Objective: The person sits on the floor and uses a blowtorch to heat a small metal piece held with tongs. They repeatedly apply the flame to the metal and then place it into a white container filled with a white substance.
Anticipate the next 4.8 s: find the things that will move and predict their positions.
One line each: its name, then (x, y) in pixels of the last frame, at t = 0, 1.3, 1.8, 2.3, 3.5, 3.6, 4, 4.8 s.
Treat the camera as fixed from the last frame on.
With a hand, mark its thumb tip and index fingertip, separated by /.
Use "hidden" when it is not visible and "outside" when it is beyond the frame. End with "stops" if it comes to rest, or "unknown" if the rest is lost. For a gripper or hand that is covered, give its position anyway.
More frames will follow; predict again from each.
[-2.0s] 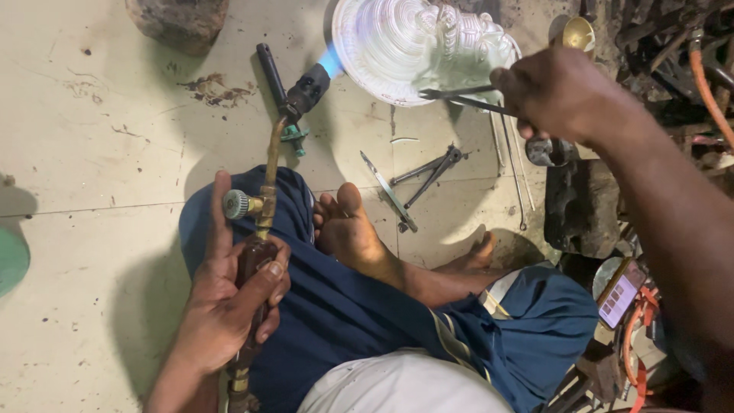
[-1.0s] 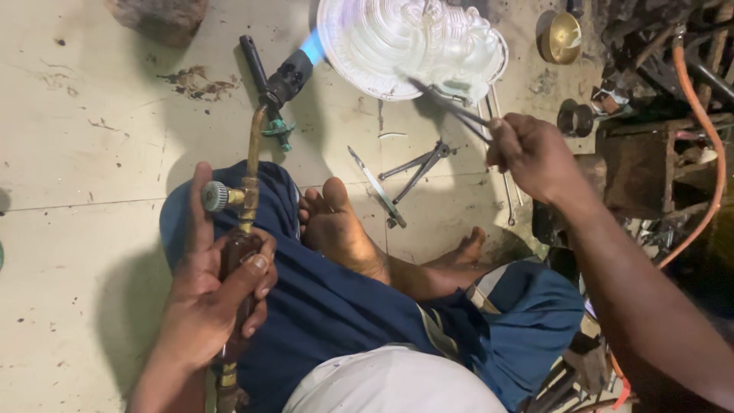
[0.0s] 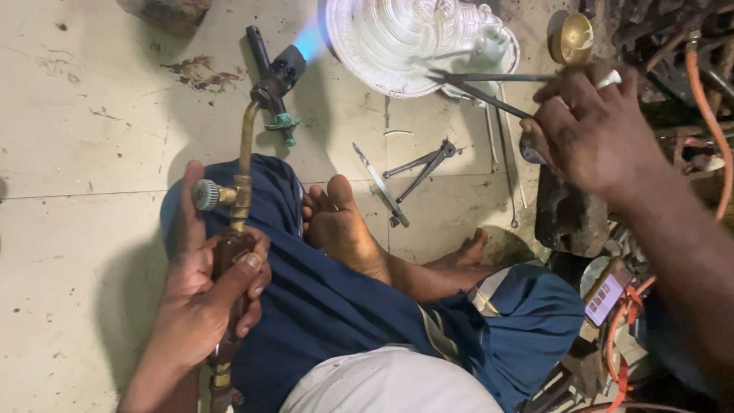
brass gas blowtorch: (239, 215) (241, 215) (243, 215) (242, 214) (257, 186) (256, 184) (255, 185) (266, 200)
long black metal tongs: (495, 91) (471, 63) (471, 65) (467, 73) (468, 200) (474, 195) (491, 195) (460, 98)
left hand: (257, 259)/(188, 169) (260, 257)/(192, 174) (261, 256)/(194, 176) (260, 255)/(192, 175) (270, 228)/(215, 138) (268, 227)/(215, 136) (263, 229)/(215, 139) (274, 240)/(226, 150)
right hand: (530, 128)/(546, 115) (543, 66)/(517, 57) (535, 82)/(540, 48) (517, 89)/(540, 61) (457, 212)/(471, 216) (462, 202)/(476, 208) (489, 204)/(486, 214) (479, 122)/(491, 103)

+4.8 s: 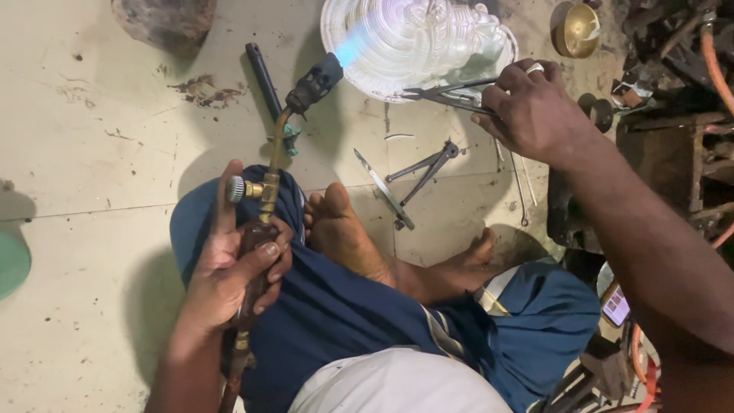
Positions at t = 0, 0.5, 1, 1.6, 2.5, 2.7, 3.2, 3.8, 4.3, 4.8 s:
brass gas blowtorch: (267, 208) (268, 209) (269, 211) (275, 207) (274, 206) (275, 205) (273, 206) (246, 216) (345, 210) (403, 190)
long black metal tongs: (459, 96) (460, 97) (467, 104) (438, 135) (432, 135) (431, 134) (431, 135) (557, 155) (550, 183) (494, 140)
left hand: (276, 246)/(229, 162) (278, 249)/(231, 164) (280, 250)/(230, 165) (283, 245)/(238, 160) (284, 244)/(237, 161) (283, 244)/(238, 160) (281, 246)/(234, 161) (254, 260)/(213, 175) (347, 257)/(322, 181) (405, 223)/(392, 149)
right hand: (479, 120)/(490, 100) (485, 118)/(496, 103) (484, 134)/(496, 138) (439, 176)/(450, 164) (437, 174)/(441, 165) (436, 172)/(441, 165) (435, 174)/(439, 166) (553, 176)/(559, 173) (532, 209)/(537, 213) (486, 186)/(490, 185)

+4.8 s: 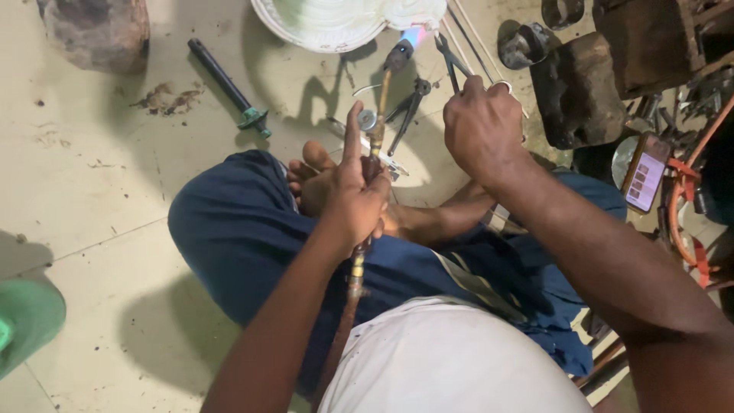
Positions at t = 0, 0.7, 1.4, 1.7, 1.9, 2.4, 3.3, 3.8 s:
right hand: (461, 117)/(465, 115) (456, 105)/(466, 107) (449, 111)/(456, 112) stops

